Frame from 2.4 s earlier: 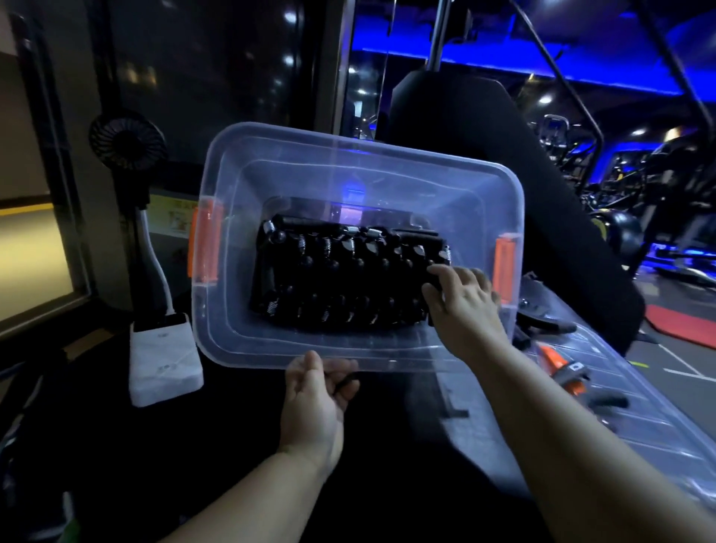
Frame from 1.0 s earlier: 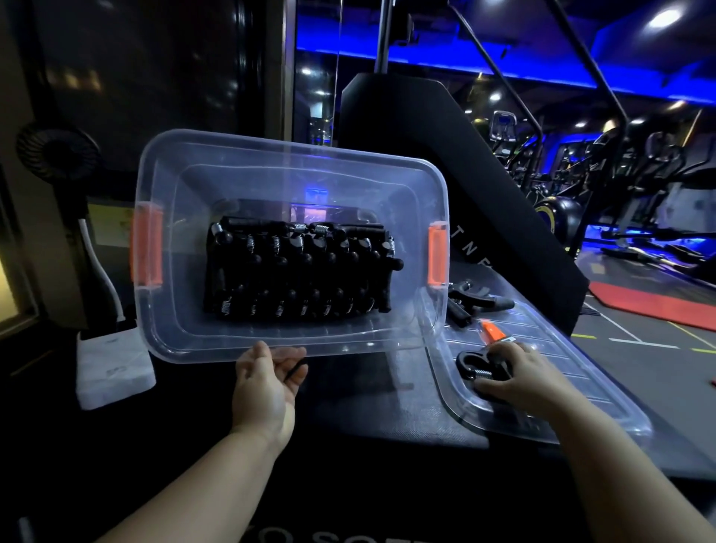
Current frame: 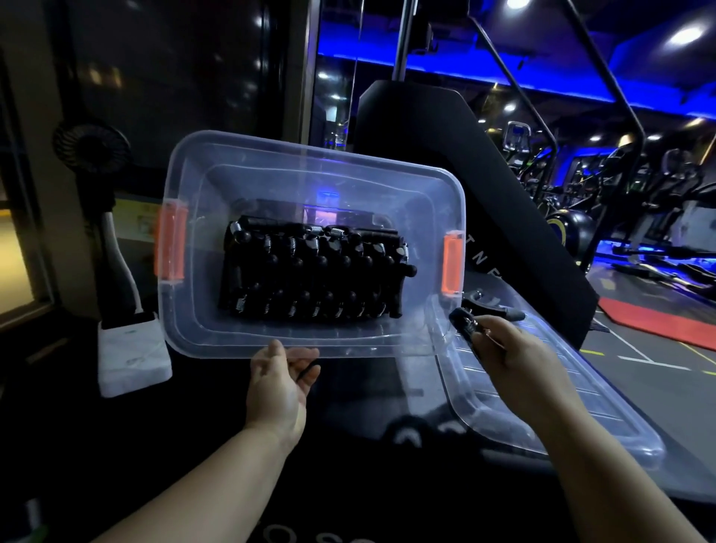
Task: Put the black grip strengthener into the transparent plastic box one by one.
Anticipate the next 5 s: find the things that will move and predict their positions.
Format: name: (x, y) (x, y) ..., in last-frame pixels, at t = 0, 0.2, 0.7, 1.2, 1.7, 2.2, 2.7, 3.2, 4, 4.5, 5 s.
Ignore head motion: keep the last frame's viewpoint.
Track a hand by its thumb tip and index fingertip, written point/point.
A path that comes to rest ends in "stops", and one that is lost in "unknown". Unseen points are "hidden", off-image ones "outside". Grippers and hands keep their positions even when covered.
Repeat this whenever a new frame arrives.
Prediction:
black grip strengthener: (472, 327) (453, 308) (355, 237) (342, 213) (338, 220) (341, 221) (359, 223) stops
right hand: (472, 337)/(469, 329) (454, 318)/(452, 311) (347, 241)/(346, 229) (342, 215)/(350, 209) (335, 216)/(343, 214) (333, 223)/(351, 209) (390, 249)/(399, 237) (466, 329)/(475, 323) (463, 365)/(483, 349) (469, 352)/(498, 339) (455, 324)/(492, 313)

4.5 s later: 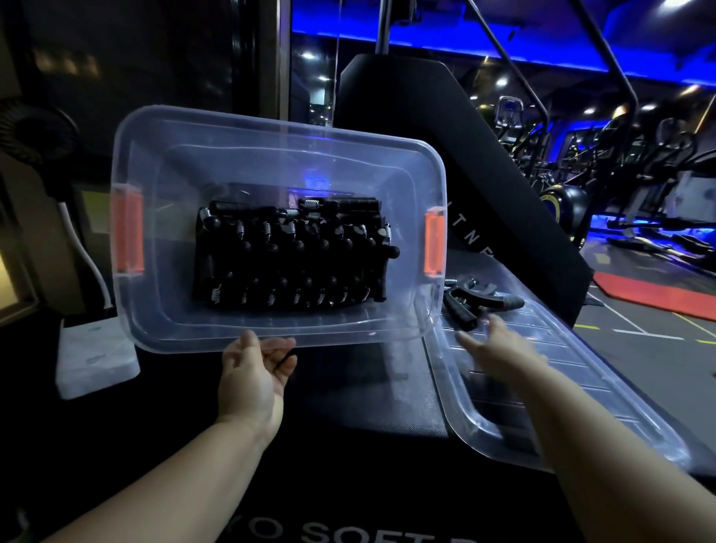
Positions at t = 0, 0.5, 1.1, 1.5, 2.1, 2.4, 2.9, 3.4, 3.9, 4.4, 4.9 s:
black grip strengthener: (460, 305) (460, 305) (463, 321) (471, 338) (472, 343) (475, 344) (484, 349) (496, 353) (486, 342) (418, 346) (399, 358)
right hand: (455, 334)/(486, 319) (442, 305)/(481, 293) (442, 340)/(468, 334) (456, 326)/(488, 349) (456, 347)/(484, 341) (461, 355)/(496, 330) (500, 331)/(490, 328) (490, 322)/(489, 316) (473, 304)/(477, 294) (416, 323)/(437, 312) (402, 356)/(430, 341)

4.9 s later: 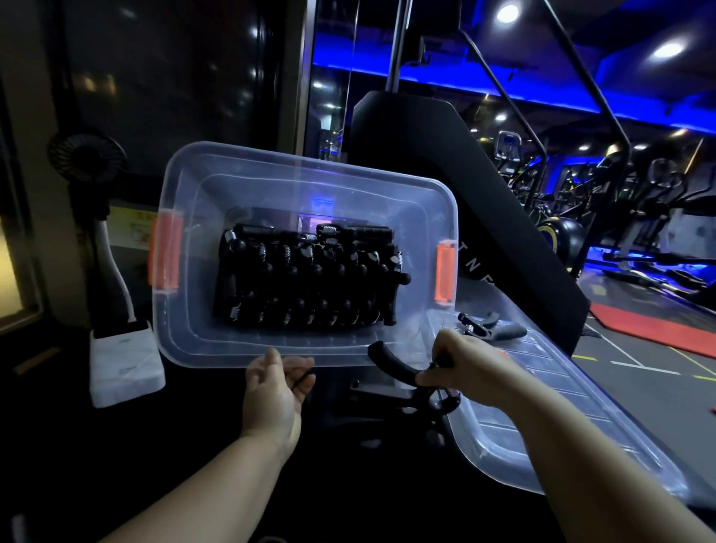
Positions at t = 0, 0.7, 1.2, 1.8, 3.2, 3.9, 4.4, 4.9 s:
black grip strengthener: (412, 381) (374, 339) (333, 270) (271, 210) (268, 222) stops
right hand: (415, 379)/(442, 365) (380, 351)/(372, 322) (343, 282)/(336, 258) (282, 214)/(271, 198) (302, 233)/(316, 221) (440, 269)/(445, 275) (473, 332)/(470, 339) (468, 335)/(476, 337)

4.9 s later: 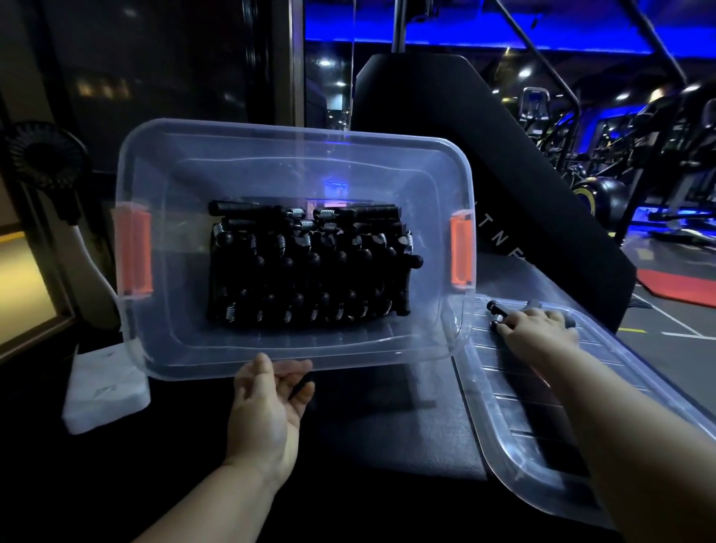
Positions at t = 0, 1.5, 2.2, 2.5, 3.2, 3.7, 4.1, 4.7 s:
transparent plastic box with orange latches: (298, 249) (293, 252) (291, 252) (292, 252) (296, 252) (303, 252) (308, 253) (314, 252)
black grip strengthener: (526, 318) (524, 372) (540, 390) (543, 395) (395, 296) (307, 205) (292, 199) (298, 200)
left hand: (258, 351)/(276, 346) (259, 355)/(277, 352) (258, 356)/(272, 355) (259, 357)/(271, 357) (261, 358)/(277, 360) (263, 356)/(287, 357) (265, 357)/(283, 362) (270, 357)/(283, 361)
right hand: (497, 322)/(506, 323) (480, 383)/(516, 348) (507, 380)/(532, 361) (520, 395)/(524, 380) (382, 311)/(368, 289) (317, 213)/(291, 189) (310, 210)/(274, 186) (259, 222)/(281, 201)

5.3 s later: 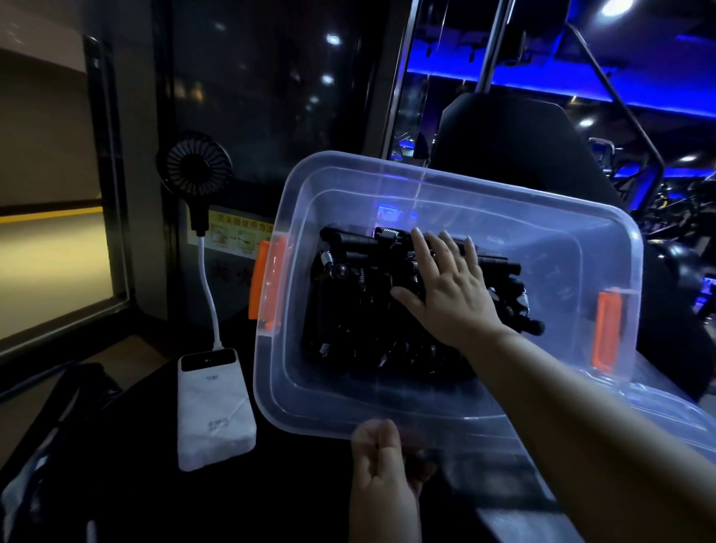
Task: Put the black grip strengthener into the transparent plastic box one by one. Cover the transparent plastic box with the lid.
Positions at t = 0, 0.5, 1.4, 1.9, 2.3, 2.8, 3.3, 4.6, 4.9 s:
transparent plastic box with orange latches: (443, 305) (441, 303) (438, 277) (449, 283) (457, 281) (478, 276) (466, 270) (450, 260) (449, 255)
left hand: (379, 419)/(390, 423) (382, 415)/(393, 415) (393, 357)/(404, 360) (388, 348)/(342, 358) (361, 320)/(294, 316) (367, 259)/(316, 253) (346, 205)/(322, 225) (363, 193)/(345, 230) (360, 199)/(344, 226)
right hand: (395, 285)/(417, 229) (398, 285)/(419, 225) (583, 310)/(587, 322) (587, 314)/(595, 326) (601, 317)/(609, 332) (625, 302)/(625, 324) (597, 250)/(616, 276) (546, 256)/(558, 278) (544, 250)/(558, 278)

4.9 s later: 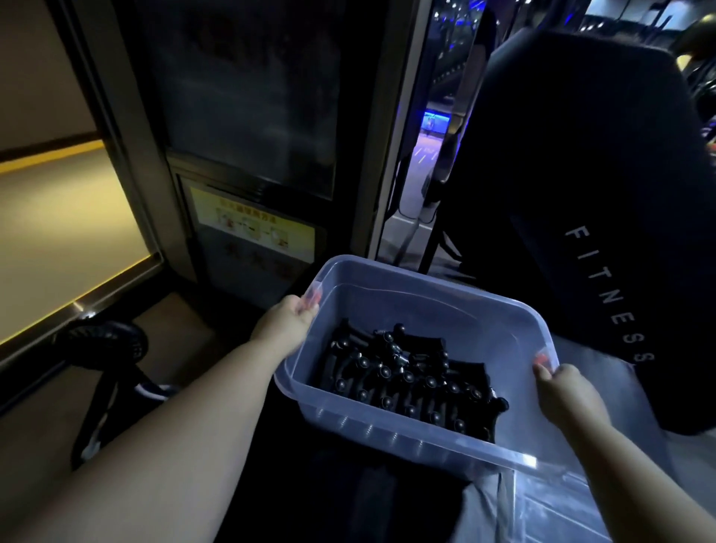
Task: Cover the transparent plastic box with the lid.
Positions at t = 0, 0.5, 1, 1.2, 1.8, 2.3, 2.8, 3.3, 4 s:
transparent lid with orange handle: (565, 513) (565, 513) (565, 513) (565, 513) (565, 513) outside outside (682, 521) (457, 340)
left hand: (321, 293)/(303, 321) (317, 296)/(300, 317) (325, 321)/(292, 314) (381, 347)/(348, 326) outside/(614, 519) outside/(508, 531) outside/(599, 489) (671, 436)/(644, 425) (414, 326)/(411, 336)
right hand: (543, 356)/(553, 387) (540, 357)/(551, 383) (540, 377)/(554, 397) (551, 394)/(561, 406) outside outside outside outside (603, 399)/(687, 447)

